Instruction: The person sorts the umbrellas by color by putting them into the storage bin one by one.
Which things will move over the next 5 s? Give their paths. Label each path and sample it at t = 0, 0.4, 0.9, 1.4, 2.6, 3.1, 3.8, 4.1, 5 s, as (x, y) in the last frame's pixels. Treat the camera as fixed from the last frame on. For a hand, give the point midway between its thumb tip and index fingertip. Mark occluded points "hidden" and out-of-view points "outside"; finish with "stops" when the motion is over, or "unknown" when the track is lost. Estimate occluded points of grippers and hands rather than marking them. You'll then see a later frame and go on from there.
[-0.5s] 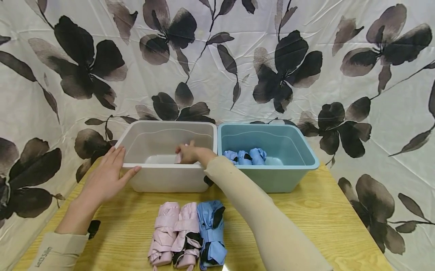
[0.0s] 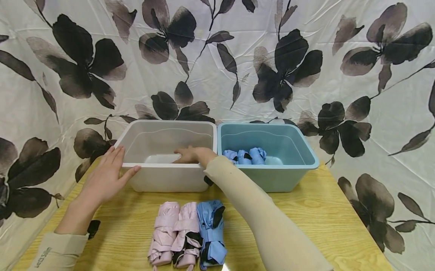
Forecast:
blue folded umbrella: (212, 233) (212, 233) (212, 233) (212, 233) (212, 233) (211, 234) (214, 233) (218, 230) (248, 187)
right hand: (167, 157) (165, 156) (165, 149) (187, 146) (205, 211) (201, 215) (206, 215) (211, 214) (247, 180)

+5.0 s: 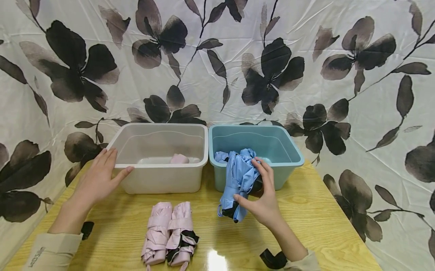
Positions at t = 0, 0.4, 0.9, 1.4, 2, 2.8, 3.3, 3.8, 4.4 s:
blue folded umbrella: (239, 184) (261, 165) (280, 137) (267, 133) (261, 147) (258, 152) (261, 155) stops
right hand: (237, 177) (261, 158) (280, 129) (264, 121) (254, 139) (253, 151) (253, 150) (254, 140) (250, 150)

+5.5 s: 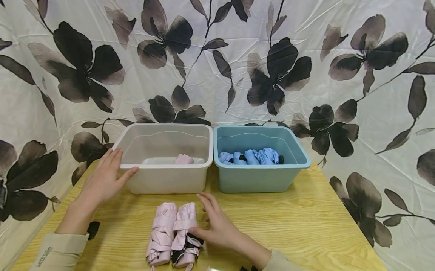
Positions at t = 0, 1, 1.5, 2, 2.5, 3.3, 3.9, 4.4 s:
pink and black folded umbrella: (186, 235) (185, 235) (189, 228) (194, 202) (194, 164) (176, 130) (168, 147) (164, 151)
right hand: (187, 209) (176, 217) (181, 211) (191, 189) (194, 153) (176, 123) (165, 141) (157, 151)

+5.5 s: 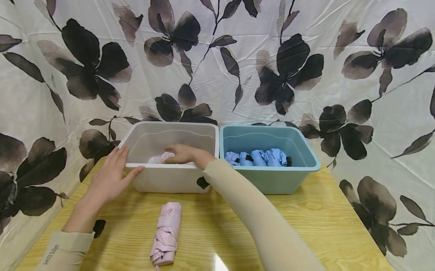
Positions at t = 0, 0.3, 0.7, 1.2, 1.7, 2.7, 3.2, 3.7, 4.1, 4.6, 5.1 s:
pink folded umbrella: (166, 233) (166, 233) (166, 233) (166, 233) (166, 233) (164, 233) (166, 233) (165, 229) (166, 215) (173, 186) (183, 153)
right hand: (159, 155) (158, 150) (167, 146) (178, 174) (164, 206) (156, 220) (162, 219) (159, 217) (162, 205) (171, 176) (180, 143)

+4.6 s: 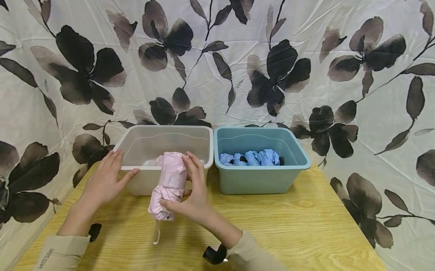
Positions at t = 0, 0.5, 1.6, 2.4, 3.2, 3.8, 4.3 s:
pink folded umbrella: (169, 186) (178, 154) (172, 145) (168, 154) (165, 158) stops
right hand: (166, 177) (175, 145) (169, 138) (165, 155) (159, 156) (163, 160) (158, 156)

